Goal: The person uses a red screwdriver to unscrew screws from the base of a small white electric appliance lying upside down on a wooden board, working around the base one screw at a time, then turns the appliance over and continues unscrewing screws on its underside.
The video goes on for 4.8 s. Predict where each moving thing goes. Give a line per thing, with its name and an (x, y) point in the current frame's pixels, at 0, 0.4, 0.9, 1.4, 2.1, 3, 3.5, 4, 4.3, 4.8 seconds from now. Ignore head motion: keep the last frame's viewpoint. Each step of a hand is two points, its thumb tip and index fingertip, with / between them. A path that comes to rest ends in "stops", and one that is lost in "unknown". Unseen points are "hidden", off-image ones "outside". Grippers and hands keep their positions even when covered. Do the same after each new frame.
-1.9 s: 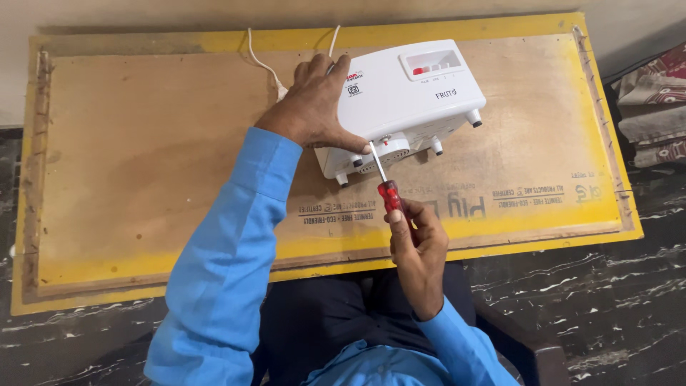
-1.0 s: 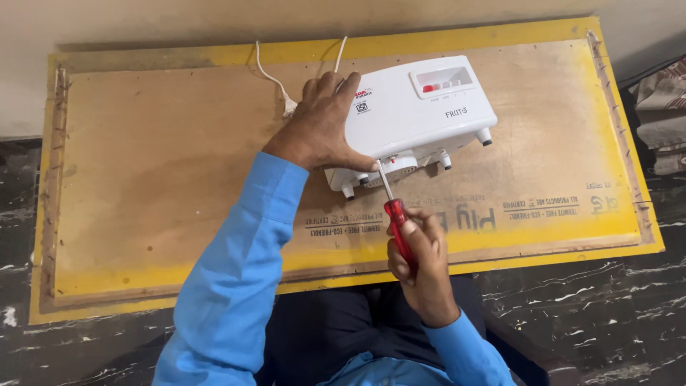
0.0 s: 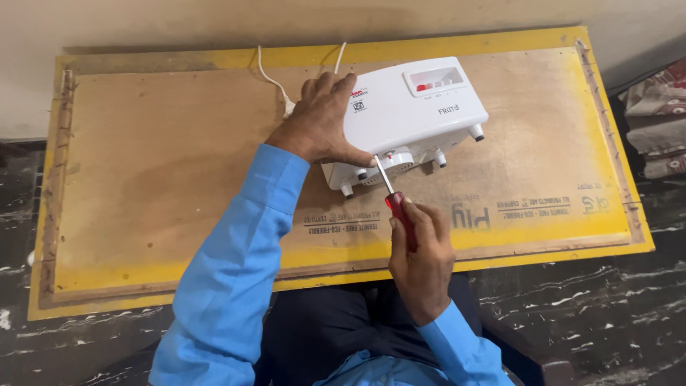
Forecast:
right hand: (398, 220)/(407, 204) (409, 205)/(398, 214) (392, 216)/(402, 201) (390, 215)/(416, 193) (408, 202)/(383, 211) (404, 202)/(386, 207) (383, 224)/(397, 206) (400, 211)/(396, 198) (380, 230)/(396, 201) (404, 209)/(386, 200)

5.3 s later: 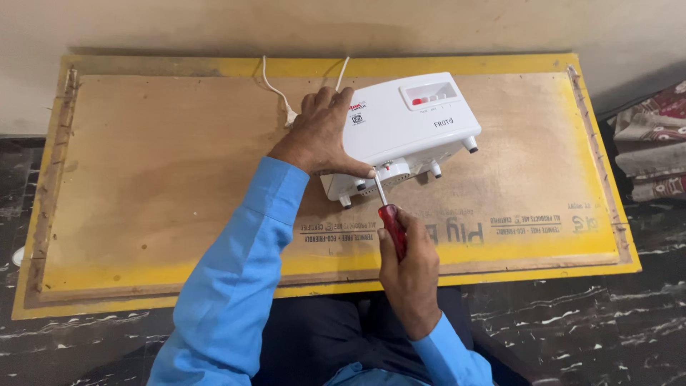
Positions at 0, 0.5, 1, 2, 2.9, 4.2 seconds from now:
red-handled screwdriver: (389, 217) (386, 213) (394, 240) (376, 239) (365, 235) (365, 232)
white electric juicer base: (400, 133) (396, 130) (391, 127) (383, 127) (386, 129) (388, 129)
left hand: (367, 181)/(346, 91) (362, 175)/(341, 89) (357, 168)/(334, 84) (345, 175)/(319, 82) (347, 175)/(320, 86) (353, 173)/(328, 86)
right hand: (384, 232)/(395, 212) (379, 234)/(398, 201) (396, 264)/(406, 231) (376, 259)/(383, 231) (359, 250)/(375, 232) (364, 239)/(374, 232)

